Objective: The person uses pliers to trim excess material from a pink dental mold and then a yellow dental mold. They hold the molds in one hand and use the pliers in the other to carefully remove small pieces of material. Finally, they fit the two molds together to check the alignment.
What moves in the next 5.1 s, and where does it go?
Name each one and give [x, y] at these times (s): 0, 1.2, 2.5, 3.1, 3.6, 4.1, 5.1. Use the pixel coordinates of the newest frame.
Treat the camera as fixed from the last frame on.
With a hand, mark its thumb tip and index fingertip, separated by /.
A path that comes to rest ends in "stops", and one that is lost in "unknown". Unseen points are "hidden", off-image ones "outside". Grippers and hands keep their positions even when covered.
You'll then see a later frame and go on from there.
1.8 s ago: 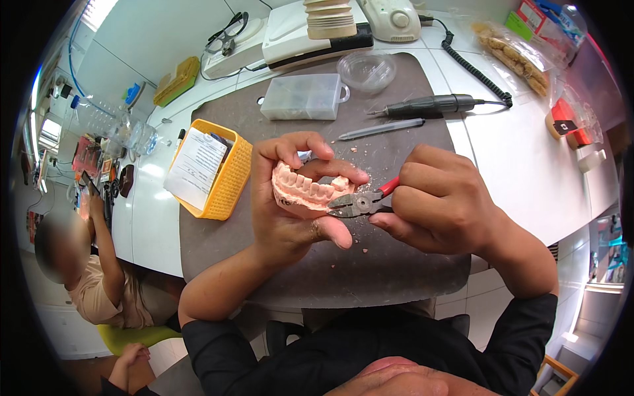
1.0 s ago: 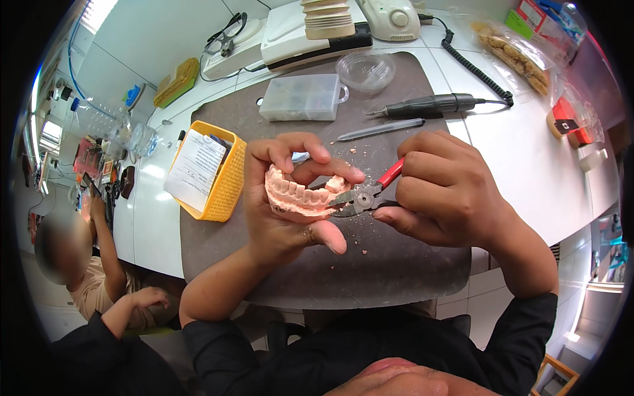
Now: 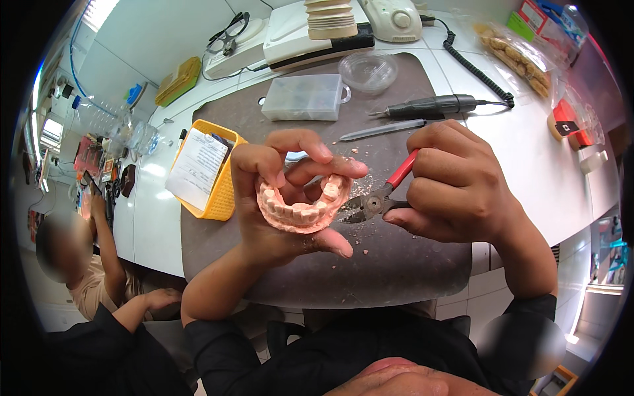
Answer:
pink dental mold: [302, 208] [310, 211] [314, 207] [311, 199] [312, 199] [309, 191] [308, 189]
left hand: [345, 254]/[283, 176] [355, 252]/[295, 181] [352, 266]/[304, 176] [353, 249]/[298, 169] [357, 249]/[302, 171] [361, 229]/[298, 168] [355, 202]/[299, 173]

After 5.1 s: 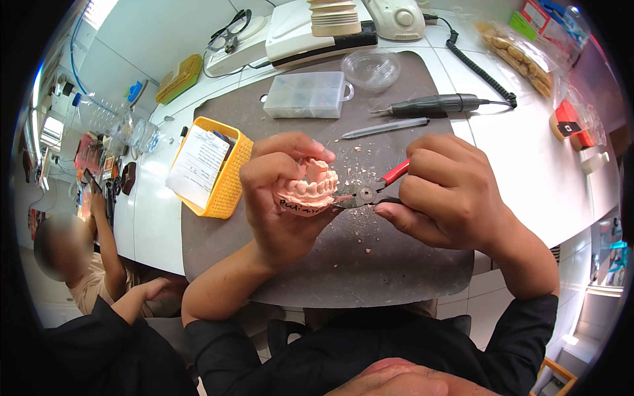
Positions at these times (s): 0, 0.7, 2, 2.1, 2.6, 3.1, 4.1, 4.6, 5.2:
pink dental mold: [308, 189] [313, 188] [313, 190] [313, 190] [313, 184] [317, 186] [321, 188] stops
left hand: [356, 202]/[299, 172] [368, 217]/[310, 163] [364, 204]/[308, 168] [365, 206]/[308, 168] [364, 201]/[307, 162] [353, 191]/[312, 167] [350, 179]/[322, 169] [353, 181]/[324, 166] [352, 186]/[320, 151]
right hand: [386, 207]/[417, 198] [383, 207]/[411, 197] [380, 213]/[404, 202] [378, 213]/[410, 207] [383, 209]/[412, 200] [383, 208]/[410, 200] [383, 209]/[414, 206] [385, 205]/[411, 197] [385, 200]/[422, 198]

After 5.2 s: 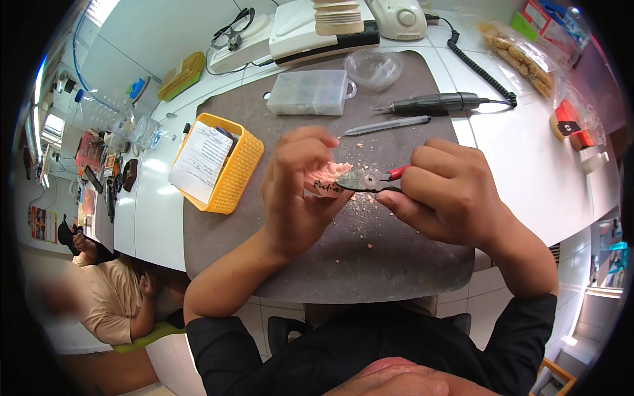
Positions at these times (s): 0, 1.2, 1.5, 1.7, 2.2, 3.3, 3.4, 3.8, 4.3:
pink dental mold: [327, 180] [347, 207] [349, 189] [338, 170] [336, 167] [334, 164] [335, 165] [331, 161] [323, 161]
red-handled pliers: [375, 180] [403, 126] [406, 122] [399, 136] [397, 148] [395, 147] [396, 149] [408, 125] [406, 130]
left hand: [355, 183]/[324, 148] [331, 240]/[381, 198] [338, 229]/[373, 165] [333, 205]/[359, 137] [325, 205]/[354, 138] [332, 202]/[355, 137] [332, 202]/[356, 138] [329, 195]/[353, 127] [306, 141]/[350, 122]
right hand: [387, 195]/[423, 194] [410, 147]/[443, 154] [408, 145]/[440, 148] [406, 154]/[435, 151] [407, 162]/[435, 160] [406, 163]/[431, 162] [407, 163]/[431, 163] [414, 144]/[446, 151] [411, 150]/[444, 152]

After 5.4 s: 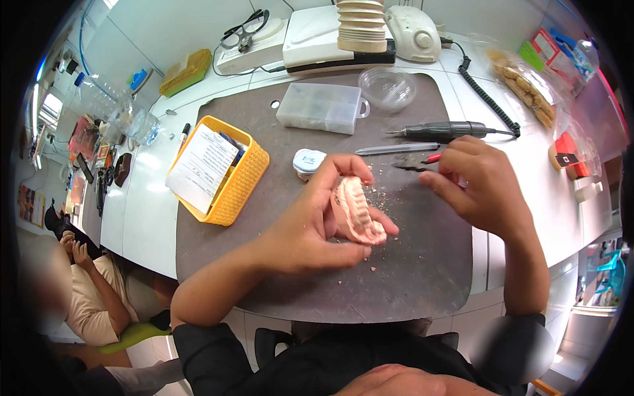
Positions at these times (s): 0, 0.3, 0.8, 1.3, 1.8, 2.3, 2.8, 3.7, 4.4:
pink dental mold: [355, 211] [355, 191] [279, 170] [242, 163] [183, 150] [186, 149] [198, 152] [192, 146] [203, 181]
red-handled pliers: [424, 163] [408, 181] [403, 183] stops
left hand: [365, 258]/[370, 178] [363, 220]/[352, 158] [302, 177]/[257, 126] [258, 170]/[214, 116] [211, 161]/[168, 106] [203, 162]/[179, 111] [220, 166]/[189, 110] [213, 150]/[179, 135] [218, 165]/[214, 126]
right hand: [430, 178]/[452, 179] [411, 194]/[422, 182] [397, 194]/[402, 174] [400, 174]/[395, 161] [403, 191]/[400, 168] [404, 192]/[400, 167] [404, 192]/[400, 168] stops

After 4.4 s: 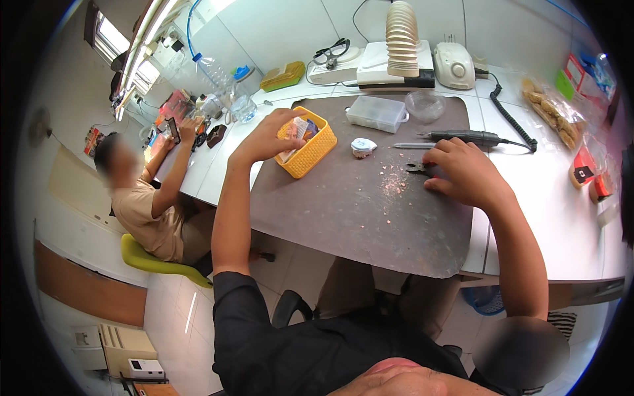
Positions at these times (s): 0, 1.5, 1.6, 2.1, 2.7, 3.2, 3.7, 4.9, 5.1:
red-handled pliers: [424, 169] [430, 172] [430, 172] [431, 158] [407, 163] [403, 168] [403, 169] [403, 172] [407, 162]
yellow dental mold: hidden [311, 127] [307, 121] [332, 125] [363, 162] [370, 170] stops
left hand: [301, 142]/[303, 117] [313, 135]/[319, 114] [313, 127]/[317, 101] [349, 120]/[346, 113] [382, 187]/[370, 146] [382, 199]/[375, 151] [385, 201]/[375, 154] [389, 201]/[385, 154] [388, 198]/[382, 153]
right hand: [431, 183]/[431, 164] [454, 201]/[446, 164] [455, 201]/[447, 168] [433, 164]/[447, 155] [410, 178]/[430, 177] [408, 183]/[423, 182] [409, 183]/[422, 183] [410, 187]/[426, 186] [409, 179]/[424, 178]

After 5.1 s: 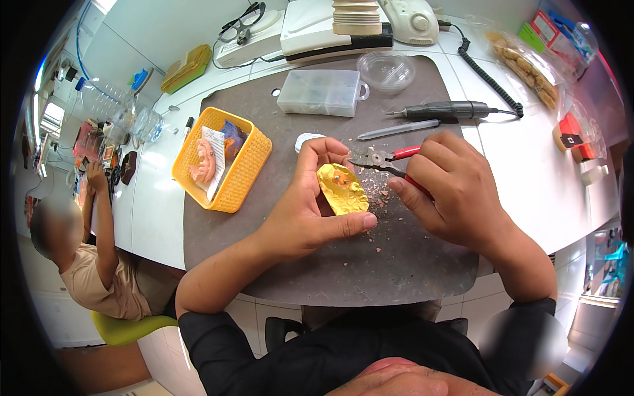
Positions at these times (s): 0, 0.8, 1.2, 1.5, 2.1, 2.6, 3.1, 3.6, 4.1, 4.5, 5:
red-handled pliers: [384, 160] [379, 173] [375, 173] [375, 172] [377, 174] [379, 176] [380, 173] [380, 173] [379, 175] [381, 170] [379, 178]
yellow dental mold: [342, 189] [343, 191] [342, 190] [342, 194] [342, 195] [343, 197] [344, 196] [341, 195] [341, 197] [342, 196] [348, 203]
left hand: [374, 225]/[346, 153] [375, 225]/[358, 155] [374, 217]/[357, 159] [363, 191]/[355, 159] [365, 196]/[356, 160] [365, 200]/[358, 164] [364, 197]/[359, 163] [365, 200]/[361, 160] [364, 200]/[363, 164] [365, 199]/[362, 162] [374, 210]/[371, 168]
right hand: [395, 186]/[415, 181] [393, 194]/[417, 191] [390, 195]/[413, 194] [390, 195]/[410, 192] [391, 197]/[415, 194] [393, 198]/[418, 198] [397, 192]/[418, 192] [395, 195]/[415, 187] [396, 197]/[412, 192] [399, 192]/[420, 189] [395, 198]/[413, 192]

